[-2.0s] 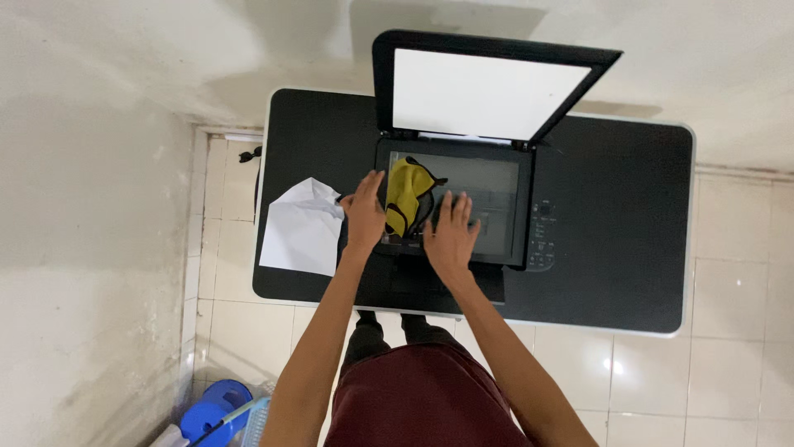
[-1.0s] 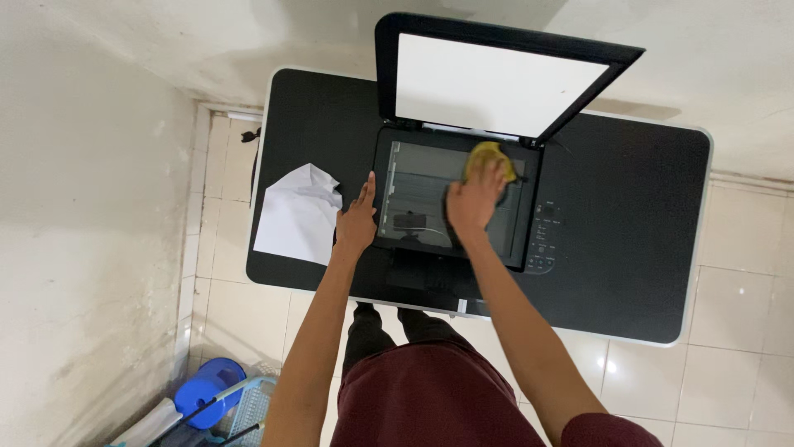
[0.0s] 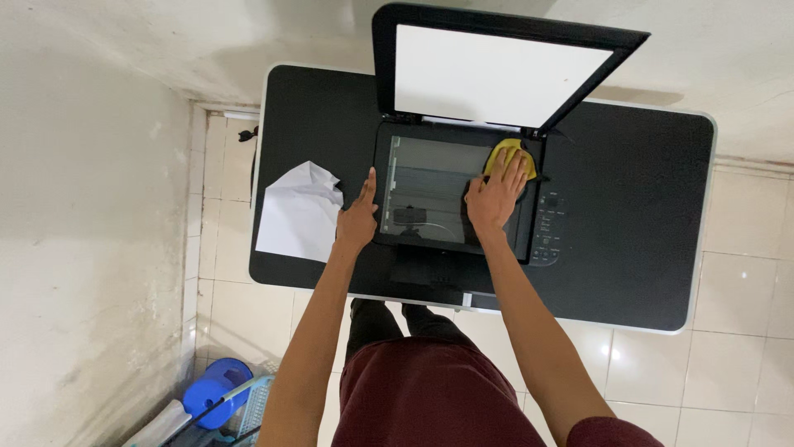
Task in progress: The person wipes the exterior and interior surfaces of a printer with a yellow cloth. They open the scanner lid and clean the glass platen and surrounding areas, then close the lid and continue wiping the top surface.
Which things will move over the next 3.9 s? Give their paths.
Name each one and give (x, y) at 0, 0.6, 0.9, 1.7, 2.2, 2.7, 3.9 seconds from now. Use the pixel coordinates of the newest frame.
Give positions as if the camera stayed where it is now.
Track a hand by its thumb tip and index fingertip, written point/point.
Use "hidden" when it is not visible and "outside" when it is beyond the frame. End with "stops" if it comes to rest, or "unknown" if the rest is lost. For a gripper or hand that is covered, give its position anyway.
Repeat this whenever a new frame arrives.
yellow cloth with black trim: (510, 165) (412, 137) (436, 141) (400, 143) (443, 149) (417, 143) (499, 156)
left hand: (371, 212)/(370, 171) (376, 205)/(368, 166) (372, 203)/(366, 164) (376, 197)/(375, 156) stops
right hand: (481, 176)/(507, 149) (393, 155)/(398, 124) (413, 160)/(426, 127) (387, 164)/(384, 133) (421, 165)/(430, 131) (402, 165)/(403, 133) (476, 169)/(494, 140)

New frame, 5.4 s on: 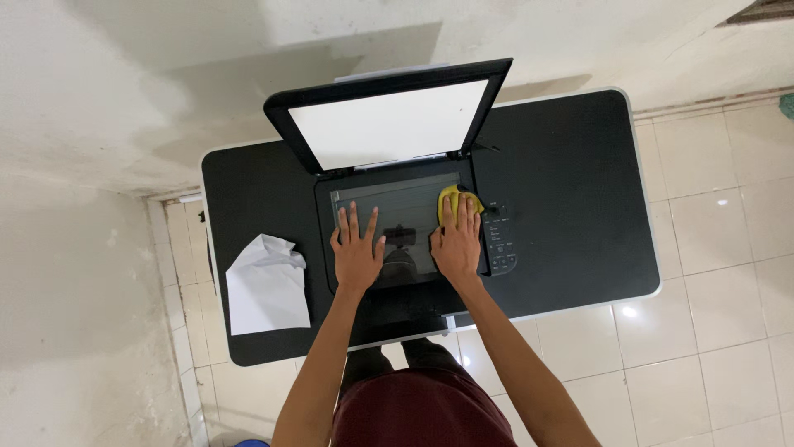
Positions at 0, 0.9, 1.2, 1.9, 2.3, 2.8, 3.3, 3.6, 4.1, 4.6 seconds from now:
yellow cloth with black trim: (459, 205) (439, 198) (458, 185) (455, 180) (460, 190) (457, 175) (465, 232) (460, 216) (413, 237) (451, 253)
left hand: (381, 237)/(375, 210) (382, 237)/(375, 210) (382, 235)/(376, 209) (383, 237)/(376, 209) (383, 237)/(376, 209) (382, 238)/(376, 210) (381, 238)/(374, 210) (381, 235)/(373, 206) (378, 235)/(370, 207) (369, 250)/(367, 221)
right hand: (439, 228)/(449, 197) (431, 223)/(428, 193) (436, 206)/(450, 179) (438, 202)/(443, 172) (440, 213)/(452, 183) (440, 199)/(449, 168) (448, 254)/(457, 225) (440, 236)/(452, 208) (400, 260)/(401, 232) (430, 270)/(441, 244)

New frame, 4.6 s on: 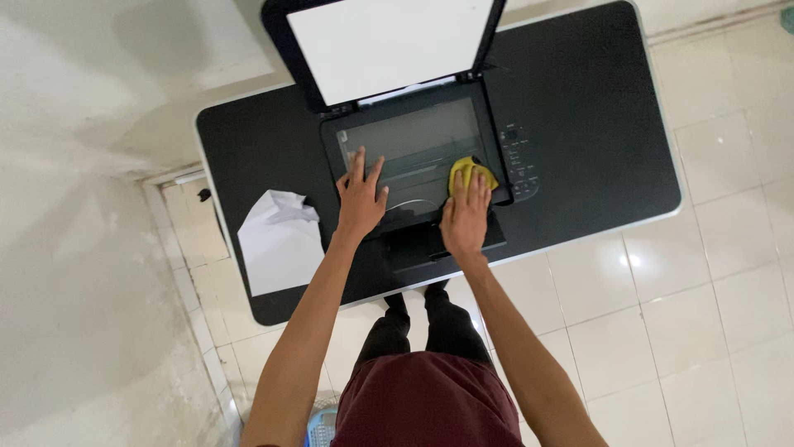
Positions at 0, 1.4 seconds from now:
yellow cloth with black trim: (470, 179) (502, 188)
left hand: (384, 189)/(380, 158) (432, 231)/(442, 197)
right hand: (450, 200)/(459, 171) (500, 216)/(490, 183)

